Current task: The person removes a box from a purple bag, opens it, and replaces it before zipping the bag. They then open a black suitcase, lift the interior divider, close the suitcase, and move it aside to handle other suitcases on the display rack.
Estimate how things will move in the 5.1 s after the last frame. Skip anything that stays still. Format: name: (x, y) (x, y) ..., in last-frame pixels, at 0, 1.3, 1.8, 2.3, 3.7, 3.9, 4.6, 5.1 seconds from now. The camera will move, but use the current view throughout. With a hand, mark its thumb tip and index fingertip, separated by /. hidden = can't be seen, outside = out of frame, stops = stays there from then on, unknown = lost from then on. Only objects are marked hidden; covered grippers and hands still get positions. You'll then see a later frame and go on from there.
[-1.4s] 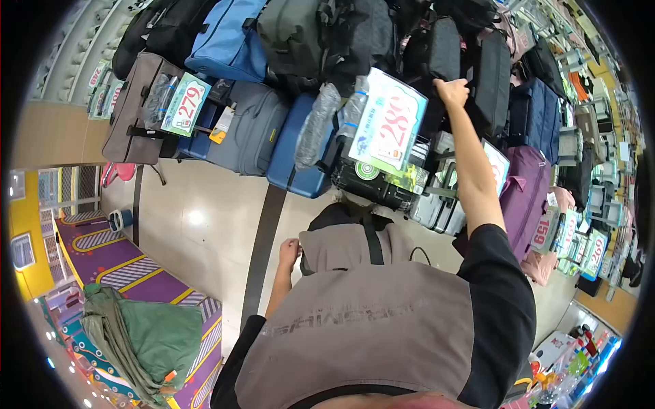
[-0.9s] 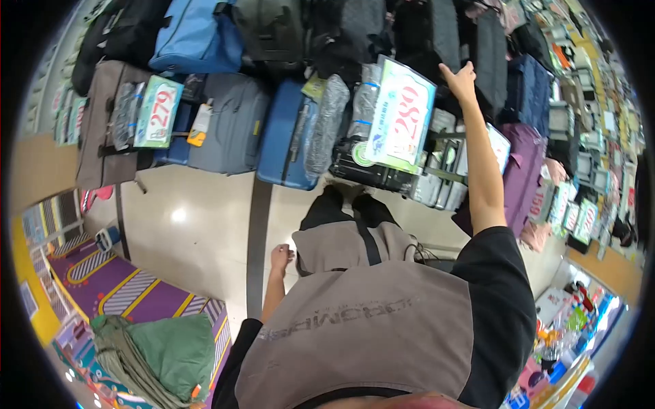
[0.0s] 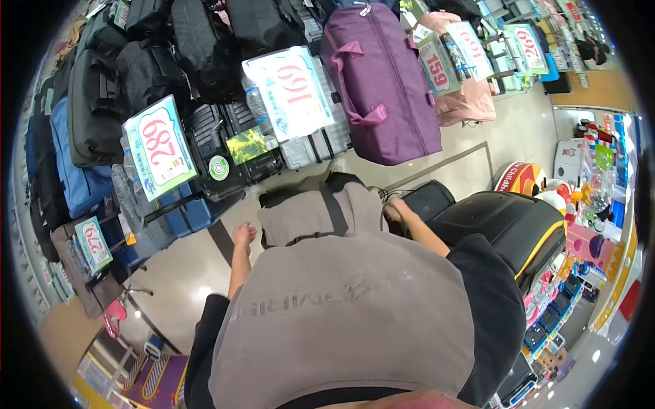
purple duffel bag: (380, 84) (380, 84) (380, 84) (392, 83) (403, 78) (422, 71) (427, 82) (435, 82)
left hand: (249, 221)/(253, 220) (322, 220)/(325, 220) (396, 229)/(396, 229) (398, 224)/(396, 222) (393, 118)/(367, 115) (418, 101)/(404, 82) (373, 114)/(362, 94) (398, 97)/(373, 95)
right hand: (385, 208)/(387, 212) (377, 21)/(377, 8) (368, 17)/(370, 6) (373, 13)/(374, 8) (431, 127)/(432, 127) (422, 103)/(416, 90) (424, 86)/(423, 88) (418, 68)/(401, 81)

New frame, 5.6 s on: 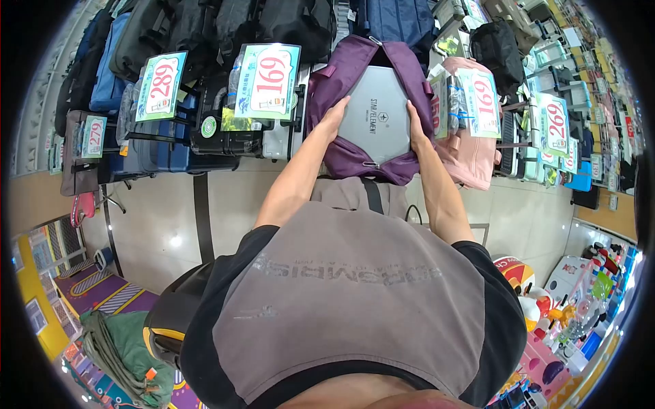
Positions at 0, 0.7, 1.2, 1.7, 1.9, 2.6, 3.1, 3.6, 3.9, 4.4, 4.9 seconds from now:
gray shoebox base: (376, 115) (362, 110) (388, 78) (391, 112) (371, 125) (356, 112) (337, 102) (339, 104) (347, 103) (367, 107) (364, 106)
gray shoebox lid with logo: (376, 113) (356, 115) (368, 101) (392, 105) (372, 119) (371, 105) (370, 94) (426, 104) (425, 115) (412, 109) hidden
white tissue wrapping: hidden hidden hidden hidden hidden hidden hidden (334, 107) (343, 106) (362, 113) (359, 111)
left hand: (348, 96)/(351, 106) (318, 54)/(334, 66) (317, 29)/(338, 24) (337, 83)/(337, 63) (323, 99)/(333, 91) (327, 124)/(315, 92) (348, 131)/(316, 88) (298, 124)/(286, 87) (289, 118)/(305, 102) (330, 106)/(330, 93) (332, 115)/(322, 94)
right hand: (408, 101)/(394, 106) (384, 129)/(413, 98) (391, 147)/(452, 113) (455, 112)/(446, 103) (427, 117)/(417, 113) (377, 124)/(417, 101) (348, 126)/(394, 86) (450, 123)/(464, 110) (433, 117)/(434, 109) (416, 120)/(409, 117) (399, 122)/(401, 124)

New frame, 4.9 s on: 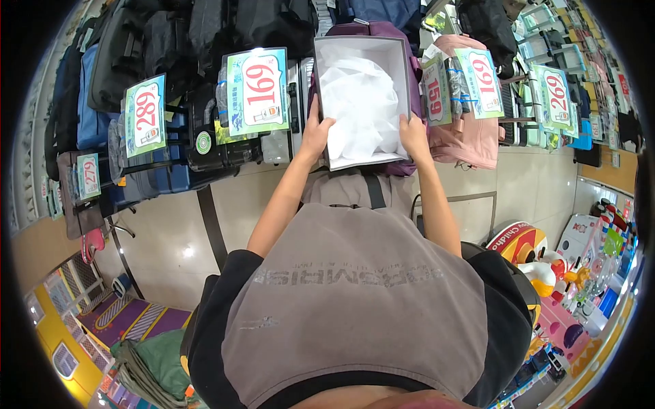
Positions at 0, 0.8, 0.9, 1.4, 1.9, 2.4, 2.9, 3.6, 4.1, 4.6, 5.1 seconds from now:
white tissue wrapping: (359, 108) (350, 101) (350, 97) (374, 99) (446, 93) (381, 95) (380, 98) (354, 111) (352, 109) (351, 109) (349, 114)
left hand: (333, 118)/(318, 96) (335, 143)/(314, 122) (333, 147)/(313, 125) (328, 147)/(313, 128) (327, 145)/(314, 127) (327, 145)/(314, 128) (328, 145)/(314, 127) (334, 144)/(324, 111) (332, 151)/(328, 122) (331, 152)/(328, 123) (340, 150)/(325, 120)
right hand: (402, 114)/(403, 115) (356, 116)/(382, 89) (356, 124)/(378, 97) (402, 109)/(403, 102) (457, 118)/(450, 102) (404, 107)/(402, 102) (406, 109)/(420, 102) (345, 134)/(341, 116) (344, 137)/(345, 116) (343, 137)/(344, 115) (369, 137)/(379, 125)

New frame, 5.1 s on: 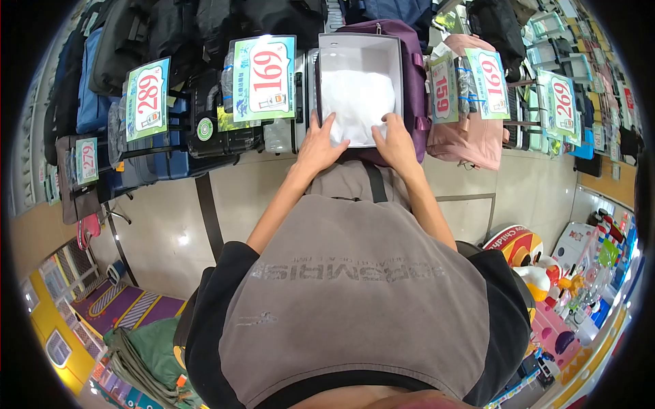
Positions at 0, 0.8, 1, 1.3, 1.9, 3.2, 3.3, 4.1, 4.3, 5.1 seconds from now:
purple duffel bag: (411, 94) (411, 94) (411, 94) (411, 94) (411, 94) (411, 94) (411, 94) (349, 87) (358, 83) (360, 93)
gray shoebox base: (360, 90) (356, 91) (353, 90) (352, 92) (352, 94) (365, 95) (364, 94) (420, 106) (426, 122) (427, 131)
gray shoebox lid with logo: hidden hidden hidden hidden (442, 85) (365, 90) (364, 89) (388, 100) (392, 114) (399, 130)
left hand: (346, 142)/(331, 111) (324, 136)/(326, 120) (323, 140)/(327, 127) (319, 144)/(324, 128) (321, 142)/(319, 120) (337, 116)/(336, 108) (340, 117)/(338, 108) (370, 113)/(370, 99) (369, 119)/(368, 107) (388, 133)/(393, 120)
right hand: (376, 130)/(386, 118) (404, 116)/(390, 122) (399, 114)/(386, 116) (400, 120)/(390, 123) (465, 123)/(476, 125) (394, 117)/(400, 113) (396, 116)/(397, 112) (456, 164)/(433, 151) (457, 183)/(435, 169) (468, 183)/(446, 172)

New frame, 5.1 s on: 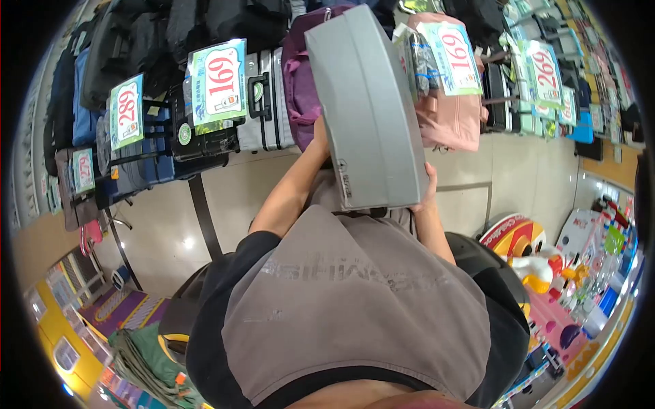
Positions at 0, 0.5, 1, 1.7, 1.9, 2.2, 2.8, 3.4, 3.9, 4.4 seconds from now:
purple duffel bag: (304, 84) (320, 99) (333, 79) (328, 76) (341, 70) (341, 70) (354, 64) (366, 70) (349, 77) (350, 82)
gray shoebox base: (377, 112) (405, 99) (363, 113) (343, 98) (342, 97) (334, 97) (320, 98) (324, 99) (312, 113) (336, 88)
gray shoebox lid with logo: (346, 115) (380, 108) (344, 118) (338, 85) (337, 85) (326, 82) (315, 78) (323, 73) (313, 87) (337, 67)
left hand: (345, 121)/(350, 107) (304, 129)/(300, 111) (299, 126)/(288, 106) (298, 121)/(291, 116) (316, 127)/(310, 132) (298, 125)/(317, 128) (266, 113)/(291, 119) (271, 93)/(286, 114) (256, 110)/(272, 131) (289, 82)/(295, 94)
right hand: (428, 163)/(404, 154) (443, 143)/(404, 146) (423, 130)/(395, 136) (391, 97)/(383, 105) (395, 93)/(382, 103) (373, 87)/(356, 92) (373, 113)/(381, 113) (379, 105)/(389, 93) (369, 81)/(369, 81) (387, 64)/(396, 63)

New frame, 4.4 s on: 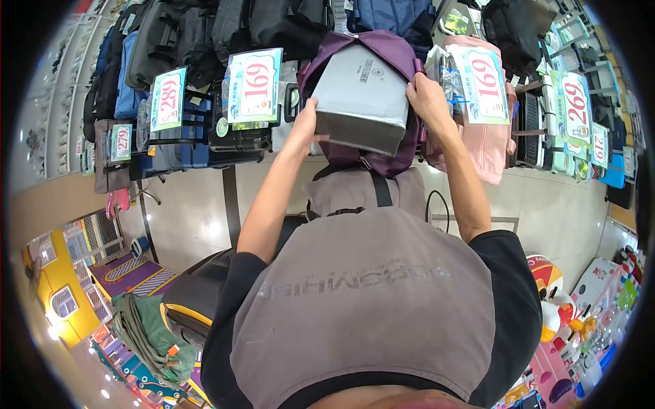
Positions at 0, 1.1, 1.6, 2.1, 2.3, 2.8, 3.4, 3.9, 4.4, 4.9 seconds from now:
purple duffel bag: (365, 102) (362, 110) (360, 106) (339, 89) (344, 103) (352, 104) (326, 112) (381, 104) (377, 95) (374, 92)
gray shoebox base: (361, 105) (366, 94) (374, 92) (372, 107) (376, 116) (366, 102) stops
gray shoebox lid with logo: (363, 85) (369, 82) (374, 82) (371, 105) (376, 114) (366, 100) stops
left hand: (314, 96)/(322, 107) (328, 141)/(331, 137) (332, 139)/(335, 134) (328, 132)/(329, 128) (343, 135)/(344, 129) (330, 136)/(333, 132) (322, 132)/(322, 126) (344, 132)/(341, 128) (341, 185)/(333, 180) (351, 175)/(357, 177)
right hand: (410, 86)/(420, 86) (386, 119)/(371, 92) (365, 96)/(377, 81) (352, 57)/(359, 45) (348, 78)/(352, 59) (394, 157)/(398, 149) (390, 154)/(399, 148) (369, 186)/(370, 180) (375, 174)/(373, 167) (366, 184)/(362, 176)

